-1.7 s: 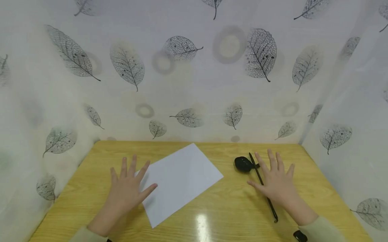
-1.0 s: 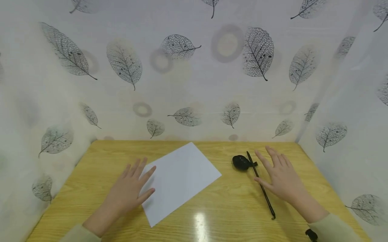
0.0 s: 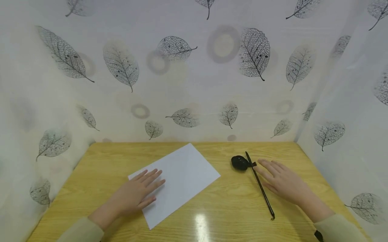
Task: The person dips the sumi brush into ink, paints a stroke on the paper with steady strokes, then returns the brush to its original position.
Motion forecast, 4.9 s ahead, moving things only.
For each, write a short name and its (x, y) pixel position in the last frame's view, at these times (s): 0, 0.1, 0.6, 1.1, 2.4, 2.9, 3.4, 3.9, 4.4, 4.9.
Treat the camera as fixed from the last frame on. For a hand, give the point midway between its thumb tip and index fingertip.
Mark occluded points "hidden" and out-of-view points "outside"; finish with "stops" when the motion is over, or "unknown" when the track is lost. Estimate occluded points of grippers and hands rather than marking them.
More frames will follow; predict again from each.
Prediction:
white sheet of paper: (173, 180) (173, 180) (173, 180) (173, 179) (176, 183) (177, 183) (179, 182) (180, 182) (179, 182) (184, 182)
dark sumi brush: (259, 184) (259, 184) (259, 184) (259, 184) (260, 184) (259, 184) (259, 184) (260, 180) (261, 176) (258, 173)
left hand: (160, 189) (160, 190) (156, 194) (155, 195) (167, 203) (166, 205) (169, 204) (167, 205) (171, 203) (179, 203)
right hand: (259, 176) (258, 177) (261, 180) (257, 182) (258, 184) (259, 185) (259, 184) (260, 179) (261, 173) (258, 168)

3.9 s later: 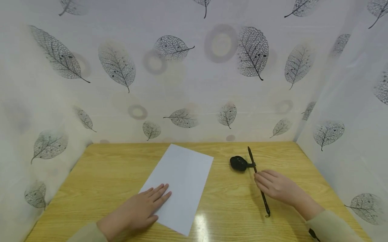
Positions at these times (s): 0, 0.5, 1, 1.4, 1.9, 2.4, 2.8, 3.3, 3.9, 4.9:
white sheet of paper: (178, 184) (177, 183) (182, 183) (182, 183) (189, 183) (193, 183) (196, 182) stops
dark sumi brush: (259, 181) (259, 178) (256, 174) (257, 170) (262, 165) (263, 159) (264, 156) (265, 154) (266, 153) (269, 153)
left hand: (165, 206) (169, 205) (177, 205) (180, 203) (187, 205) (193, 204) (196, 204) unknown
right hand: (259, 180) (260, 174) (257, 169) (256, 166) (257, 162) (258, 157) (259, 154) (260, 154) (261, 154) (264, 153)

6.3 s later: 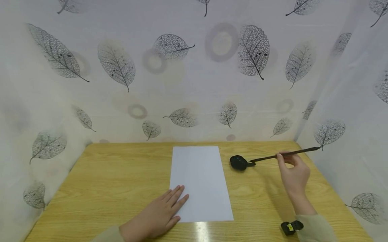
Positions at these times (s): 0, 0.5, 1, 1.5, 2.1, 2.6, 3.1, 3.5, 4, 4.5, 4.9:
dark sumi brush: (284, 155) (281, 154) (284, 154) (281, 155) (283, 155) (286, 155) (283, 155) (290, 156) (288, 154) (282, 152) (277, 151)
right hand: (280, 153) (276, 153) (281, 153) (278, 154) (279, 154) (281, 154) (279, 154) (286, 155) (283, 153) (277, 151) (272, 149)

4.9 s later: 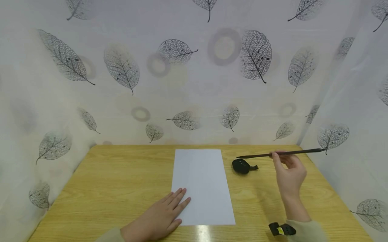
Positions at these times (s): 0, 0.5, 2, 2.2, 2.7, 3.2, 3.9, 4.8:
dark sumi brush: (279, 154) (271, 154) (241, 155) (238, 156) (230, 157) (223, 160) (216, 161) (209, 163)
right hand: (275, 152) (266, 153) (237, 155) (234, 156) (226, 157) (220, 159) (212, 161) (205, 162)

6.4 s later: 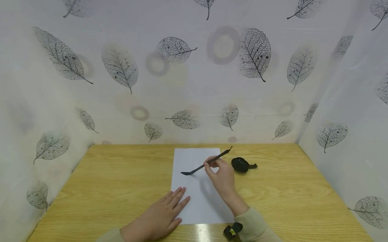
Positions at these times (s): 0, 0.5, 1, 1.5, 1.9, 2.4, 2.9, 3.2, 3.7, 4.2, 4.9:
dark sumi brush: (209, 162) (210, 162) (214, 162) (218, 161) (223, 161) (228, 161) (232, 162) (234, 162) (237, 163) (238, 164) (240, 165)
right hand: (205, 163) (207, 162) (211, 161) (215, 161) (219, 161) (224, 161) (228, 162) (230, 162) (233, 163) stops

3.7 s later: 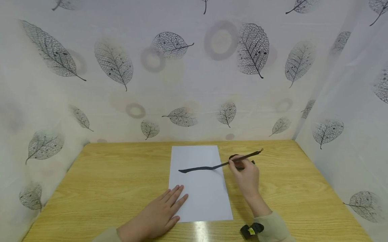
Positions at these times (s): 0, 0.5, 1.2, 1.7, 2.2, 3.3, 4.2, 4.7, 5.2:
dark sumi brush: (235, 161) (236, 162) (238, 162) (237, 161) (241, 160) (243, 158) (242, 161) (240, 165) (241, 168)
right hand: (231, 160) (232, 162) (233, 162) (233, 161) (235, 160) (236, 157) (238, 157) (237, 160) (237, 161)

